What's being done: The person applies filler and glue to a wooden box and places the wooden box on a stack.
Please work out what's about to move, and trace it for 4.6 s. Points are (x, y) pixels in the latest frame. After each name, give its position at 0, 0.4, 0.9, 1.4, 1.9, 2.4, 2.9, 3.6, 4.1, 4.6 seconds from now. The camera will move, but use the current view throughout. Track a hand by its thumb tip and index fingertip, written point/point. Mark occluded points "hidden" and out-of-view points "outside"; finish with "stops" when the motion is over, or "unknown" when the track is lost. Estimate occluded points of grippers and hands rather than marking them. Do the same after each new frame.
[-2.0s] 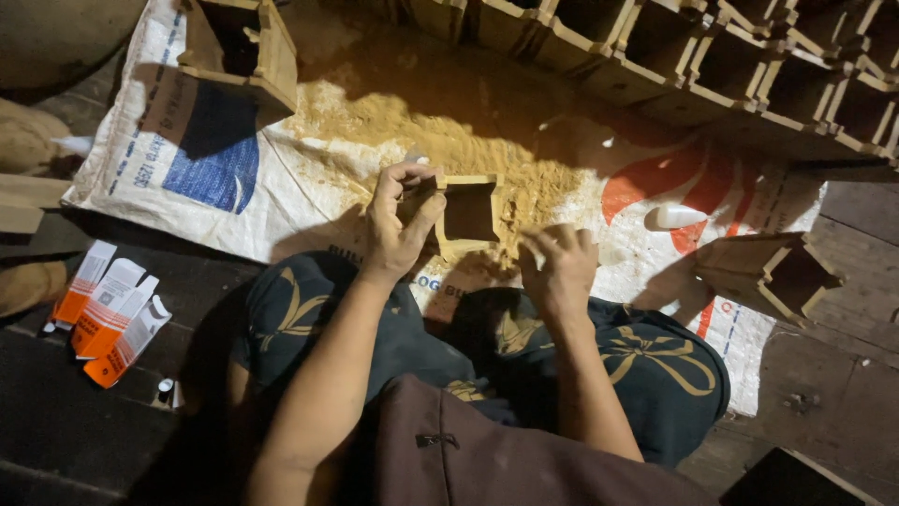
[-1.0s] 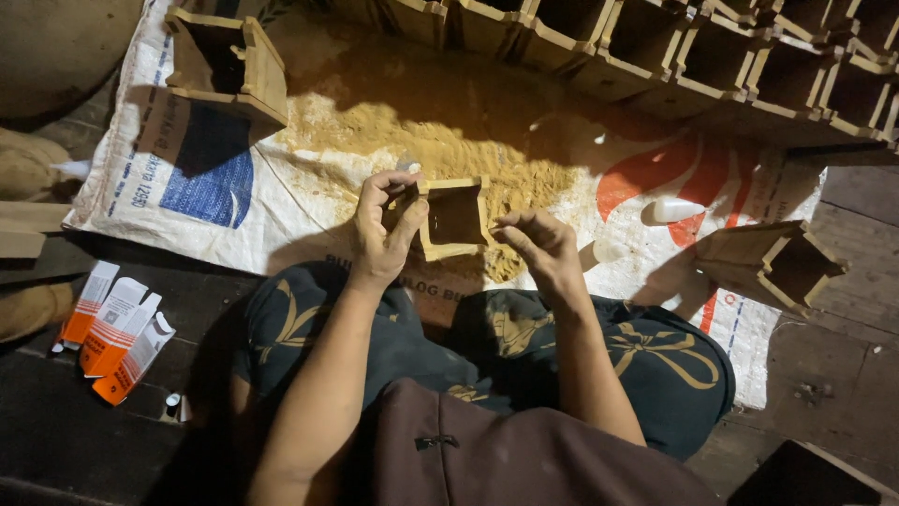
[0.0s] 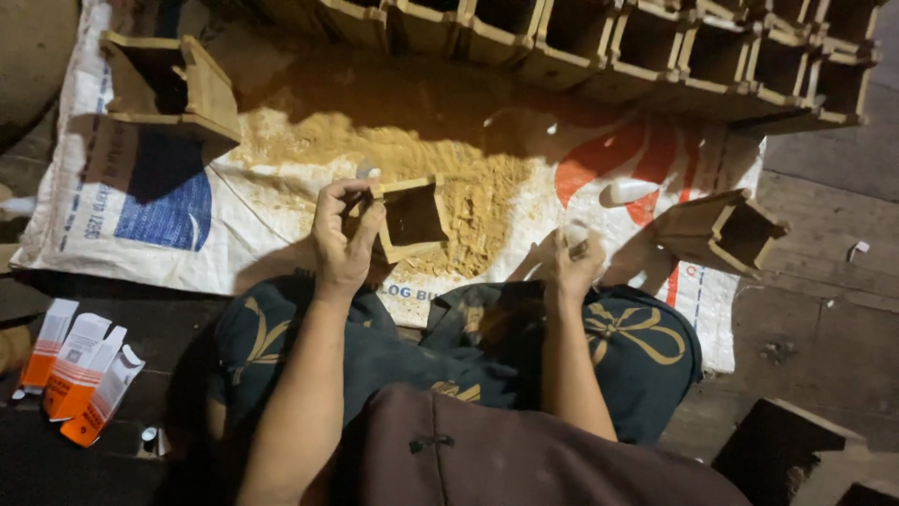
white glue bottle: (576, 238) (512, 254) (490, 269) (486, 270) (483, 270) (481, 270) (486, 269) (494, 258) (476, 203) (472, 203)
right hand: (554, 227)/(569, 229) (498, 262)/(518, 239) (485, 269)/(494, 253) (484, 268)/(491, 257) (482, 269)/(484, 257) (484, 269)/(485, 257) (489, 270)/(490, 258) (496, 255)/(500, 247) (478, 206)/(483, 193) (479, 205)/(480, 196)

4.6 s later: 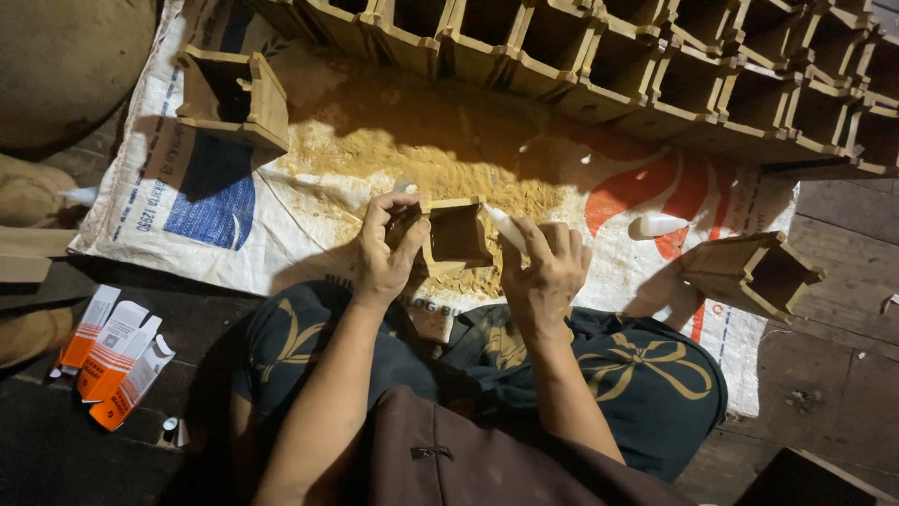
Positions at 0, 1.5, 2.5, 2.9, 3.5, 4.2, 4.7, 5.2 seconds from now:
square wooden box: (457, 235) (454, 235) (449, 238) (429, 241) (416, 247) (421, 245) outside (810, 211)
white glue bottle: (507, 229) (481, 225) (474, 283) (558, 259) (605, 243) (595, 248) stops
left hand: (427, 219)/(413, 201) (435, 224)/(422, 203) (434, 225)/(418, 203) (403, 226)/(388, 201) (435, 275)/(406, 248) (344, 262)/(329, 246) (338, 244)/(330, 231) (345, 239)/(339, 223)
right hand: (511, 231)/(514, 222) (483, 228)/(488, 215) (469, 286)/(480, 275) (544, 260)/(561, 249) (600, 244)/(618, 238) (448, 270)/(434, 265) outside/(893, 254) (829, 200)/(816, 224)

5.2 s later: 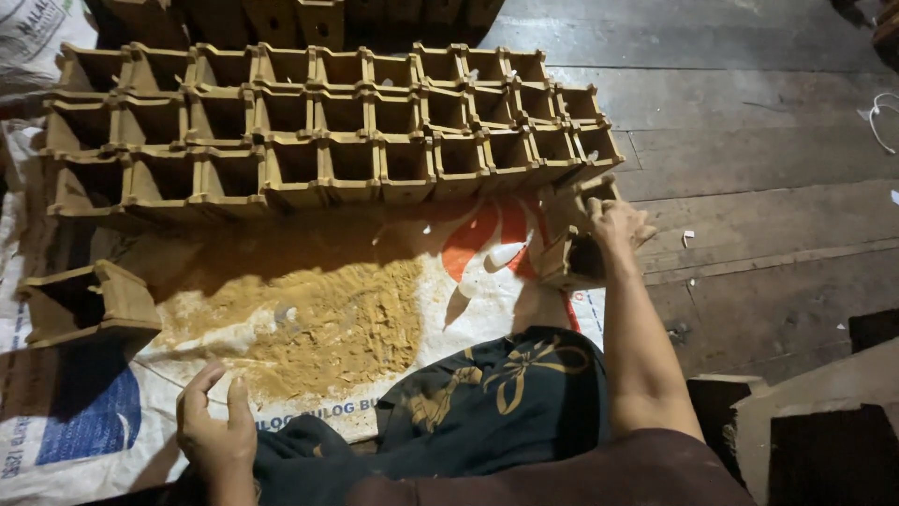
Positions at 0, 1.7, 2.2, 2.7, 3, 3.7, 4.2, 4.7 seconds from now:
square wooden box: (590, 204) (571, 71) stops
right hand: (595, 192)/(601, 210) (566, 67)/(595, 69) (555, 52)/(548, 44) (543, 51)/(546, 44) (452, 64)/(445, 35) (345, 57)/(344, 39) (226, 67)/(228, 44) (160, 130)/(144, 101)

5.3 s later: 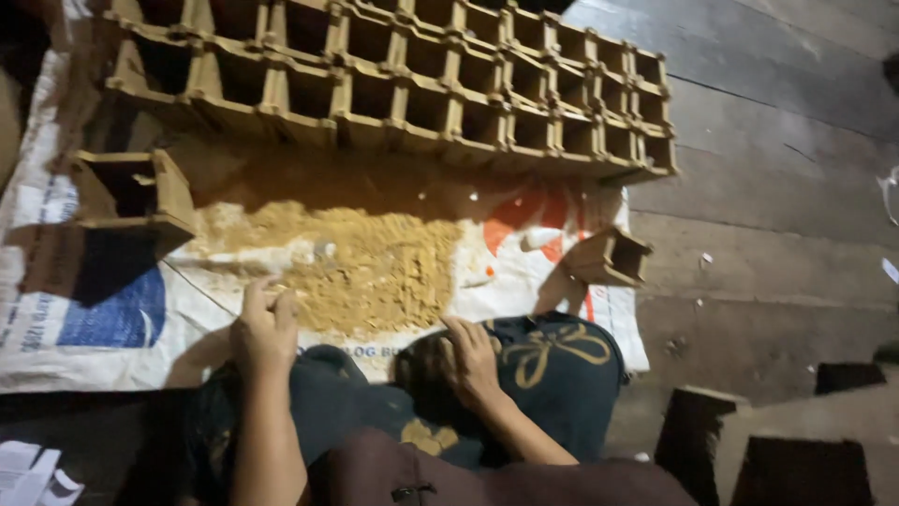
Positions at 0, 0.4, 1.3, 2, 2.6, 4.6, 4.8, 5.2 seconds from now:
square wooden box: (131, 200) (131, 200) (155, 237) (299, 300) (276, 285) (267, 311) (267, 304) (267, 289)
left hand: (287, 294)/(279, 278) (280, 301)/(256, 288) (201, 240)/(190, 250) (302, 325)/(299, 326) (273, 308)/(284, 331) (270, 340)/(274, 364) (273, 333)/(277, 353) (269, 312)/(270, 312)
right hand: (443, 342)/(444, 319) (435, 363)/(441, 341) (411, 480)/(400, 408) (484, 366)/(498, 321) (602, 120)/(620, 128) (553, 85)/(543, 74) (564, 73)/(552, 84) (528, 86)/(533, 73)

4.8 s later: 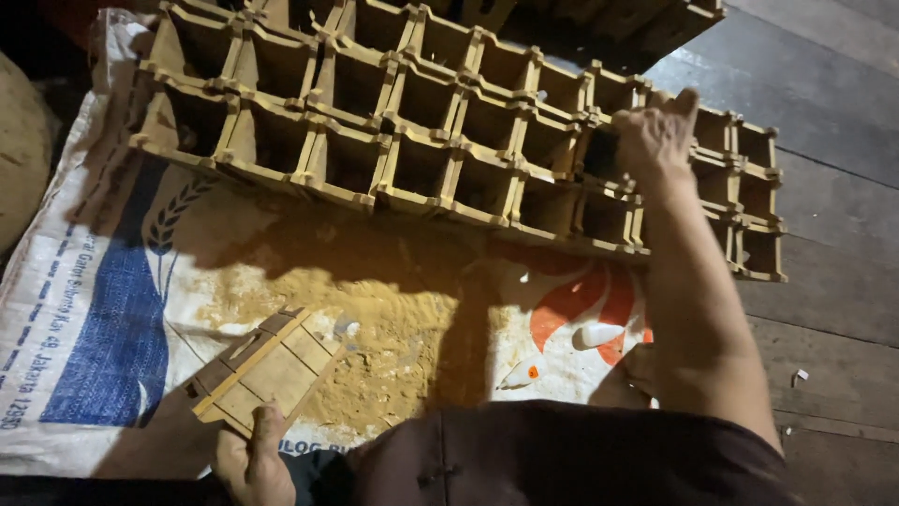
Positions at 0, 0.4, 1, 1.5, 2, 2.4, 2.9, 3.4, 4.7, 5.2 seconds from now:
square wooden box: (265, 371) (260, 375) (294, 359) (305, 365) (305, 367) (294, 373) (318, 391) (355, 388) (380, 407) (380, 408)
left hand: (266, 409)/(269, 430) (256, 410)/(260, 403) (296, 400)/(296, 388) (302, 392)/(301, 376) (309, 399)/(296, 386) (274, 391)/(276, 401) (280, 386)/(291, 383) (318, 379)/(327, 379) (357, 393)/(357, 372) (377, 414)/(352, 379)
right hand: (640, 135)/(624, 145) (600, 157)/(608, 143) (533, 405)/(543, 341) (480, 428)/(501, 390) (488, 411)/(497, 390) (465, 414)/(480, 385) (450, 346)/(469, 321) (439, 359)/(444, 355) (458, 381)/(454, 367) (432, 391)/(436, 381)

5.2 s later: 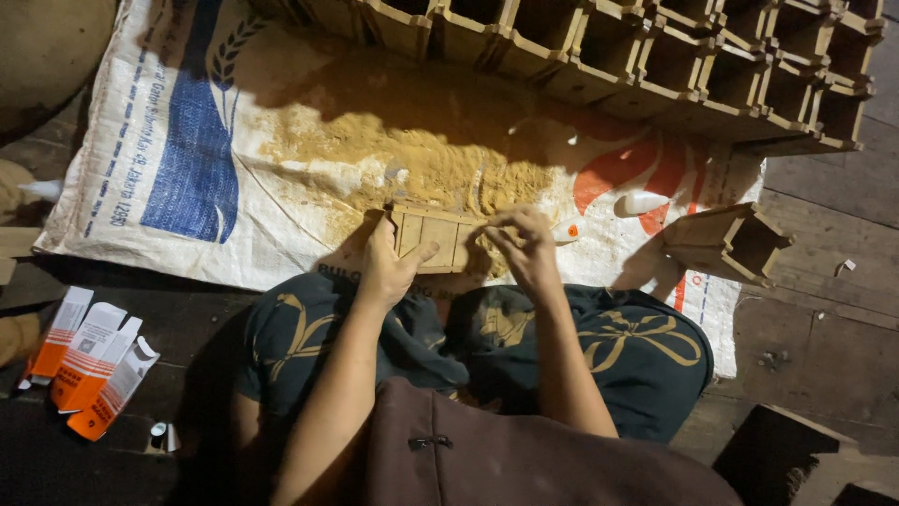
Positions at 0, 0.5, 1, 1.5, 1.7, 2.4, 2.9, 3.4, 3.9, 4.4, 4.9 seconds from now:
left hand: (435, 241)/(411, 213) (425, 246)/(407, 219) (427, 243)/(407, 216) (438, 248)/(413, 215) (437, 247)/(412, 212) (439, 249)/(415, 216) (434, 249)/(410, 219) (436, 258)/(407, 223) (439, 262)/(415, 231) (435, 259)/(409, 225) (440, 261)/(415, 220)
right hand: (483, 234)/(487, 226) (459, 230)/(472, 208) (484, 218)/(491, 206) (504, 265)/(510, 261) (507, 240)/(510, 238) (456, 215)/(463, 204) (510, 246)/(515, 231) (504, 260)/(505, 254) (462, 213)/(465, 201) (511, 233)/(513, 225) (503, 270)/(501, 263)

